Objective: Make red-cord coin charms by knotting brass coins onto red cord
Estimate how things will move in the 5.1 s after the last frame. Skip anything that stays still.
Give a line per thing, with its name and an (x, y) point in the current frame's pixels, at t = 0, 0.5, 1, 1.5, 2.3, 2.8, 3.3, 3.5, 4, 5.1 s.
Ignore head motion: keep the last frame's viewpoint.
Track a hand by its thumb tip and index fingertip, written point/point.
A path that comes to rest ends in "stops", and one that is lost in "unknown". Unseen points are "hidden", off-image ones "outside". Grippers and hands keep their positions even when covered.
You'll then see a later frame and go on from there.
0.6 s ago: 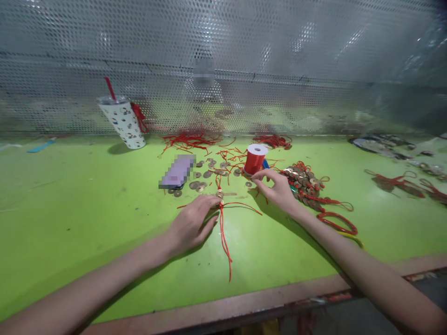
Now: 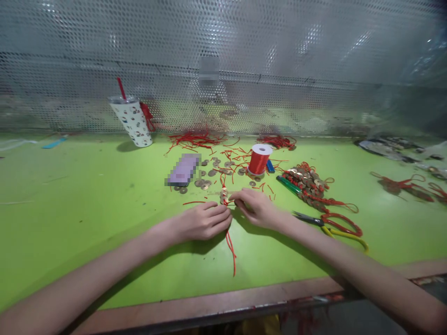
brass coin: hidden hidden hidden (250, 174) (248, 175) (263, 166) (248, 174) (228, 194) hidden (226, 198)
left hand: (224, 222)/(230, 223) (221, 216)/(230, 217) (227, 215)/(230, 218) (193, 191)/(196, 191) (189, 207)/(192, 203) (192, 199)/(189, 199) (193, 198)/(188, 199) (205, 197)/(204, 195) (228, 201)/(232, 205) (223, 214)/(233, 216)
right hand: (237, 203)/(229, 202) (234, 205)/(222, 207) (232, 205)/(224, 209) (256, 178)/(252, 177) (250, 182)/(249, 183) (268, 162)/(261, 168) (250, 177)/(247, 181) (232, 197)/(229, 201) (232, 196)/(234, 202) (230, 200)/(228, 202)

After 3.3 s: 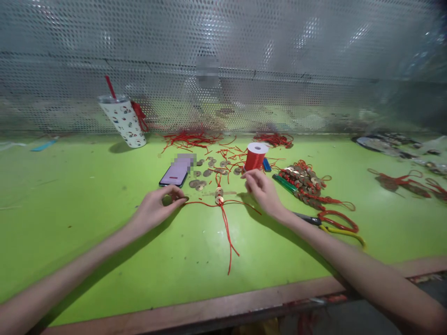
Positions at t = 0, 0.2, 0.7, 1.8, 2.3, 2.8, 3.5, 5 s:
brass coin: (244, 174) (223, 195) hidden (221, 199) (222, 197) (221, 199) (223, 198) (226, 201)
left hand: (187, 199)/(183, 200) (199, 198)/(198, 196) (224, 202)/(227, 206) (219, 215)/(229, 217) (223, 210)/(227, 211) (229, 233)/(233, 236) (226, 196)/(224, 200) (232, 207)/(228, 208)
right hand: (245, 177)/(243, 181) (227, 198)/(224, 202) (227, 197)/(230, 203) (226, 201)/(224, 203) (226, 200)/(225, 203) (226, 200)/(225, 204) (227, 201)/(226, 204) (228, 197)/(230, 208)

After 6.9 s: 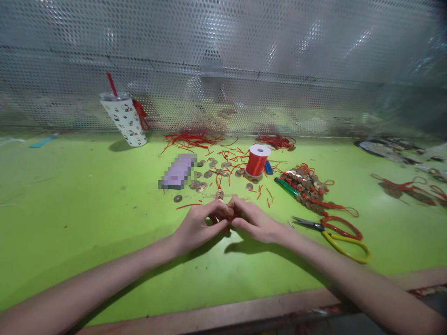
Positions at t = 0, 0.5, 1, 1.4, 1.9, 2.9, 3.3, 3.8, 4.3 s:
left hand: (229, 221)/(231, 219) (230, 222)/(231, 219) (227, 214)/(225, 205) (223, 212)/(225, 208) (225, 213)/(224, 215) (226, 212)/(224, 206) (232, 218)/(228, 208) (232, 219)/(228, 219) (226, 217)/(224, 218)
right hand: (229, 222)/(230, 220) (228, 216)/(231, 220) (225, 218)/(226, 214) (228, 215)/(224, 214) (226, 216)/(224, 211) (228, 209)/(224, 212) (229, 211)/(227, 211) (236, 200)/(235, 204) (237, 196)/(237, 202)

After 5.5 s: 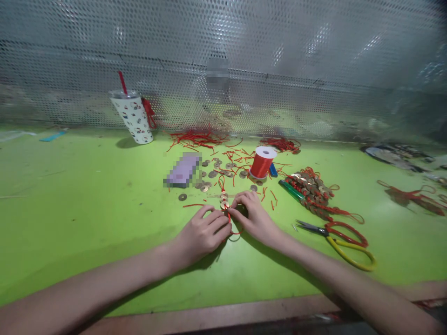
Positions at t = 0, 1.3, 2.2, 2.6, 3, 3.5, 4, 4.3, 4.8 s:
left hand: (228, 226)/(231, 229) (227, 222)/(233, 214) (226, 221)/(231, 209) (226, 222)/(231, 212) (230, 224)/(235, 207) (229, 224)/(236, 209) (230, 224)/(238, 211) (231, 224)/(238, 209) (203, 204)/(204, 202)
right hand: (230, 208)/(233, 210) (232, 208)/(232, 209) (234, 206)/(234, 209) (233, 206)/(234, 210) (236, 204)/(231, 200) (236, 203)/(226, 196) (236, 202)/(228, 193) (235, 200)/(228, 191) (239, 195)/(234, 194)

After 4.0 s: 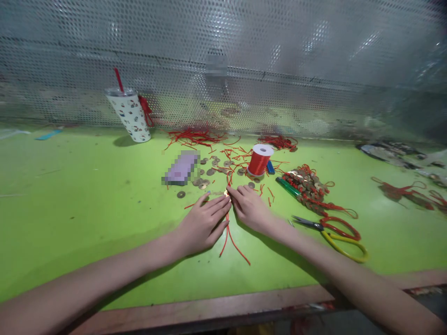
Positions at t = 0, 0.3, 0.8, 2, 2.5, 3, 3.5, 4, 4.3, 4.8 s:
left hand: (227, 221)/(236, 208) (228, 221)/(236, 206) (200, 202)/(202, 200) (221, 234)/(222, 234) (207, 214)/(203, 221) (201, 211)/(198, 218) (201, 211)/(198, 218) (205, 211)/(205, 215) (229, 230)/(237, 227) (240, 235)/(239, 236)
right hand: (233, 200)/(226, 191) (232, 198)/(226, 189) (236, 193)/(231, 192) (228, 219)/(235, 234) (230, 227)/(237, 221) (233, 210)/(237, 212) (232, 225)/(236, 222) (235, 205)/(238, 210) stops

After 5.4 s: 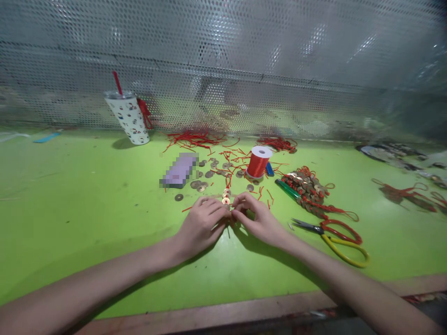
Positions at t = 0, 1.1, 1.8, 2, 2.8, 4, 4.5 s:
left hand: (228, 217)/(231, 218) (224, 208)/(226, 206) (224, 207)/(227, 207) (227, 210)/(228, 212) (228, 215)/(231, 216) (241, 242)/(239, 238) (233, 226)/(237, 222)
right hand: (233, 212)/(233, 209) (232, 218)/(229, 219) (236, 214)/(231, 214) (236, 215)/(231, 217) (236, 206)/(234, 204) (239, 193)/(240, 195) (241, 191)/(240, 194)

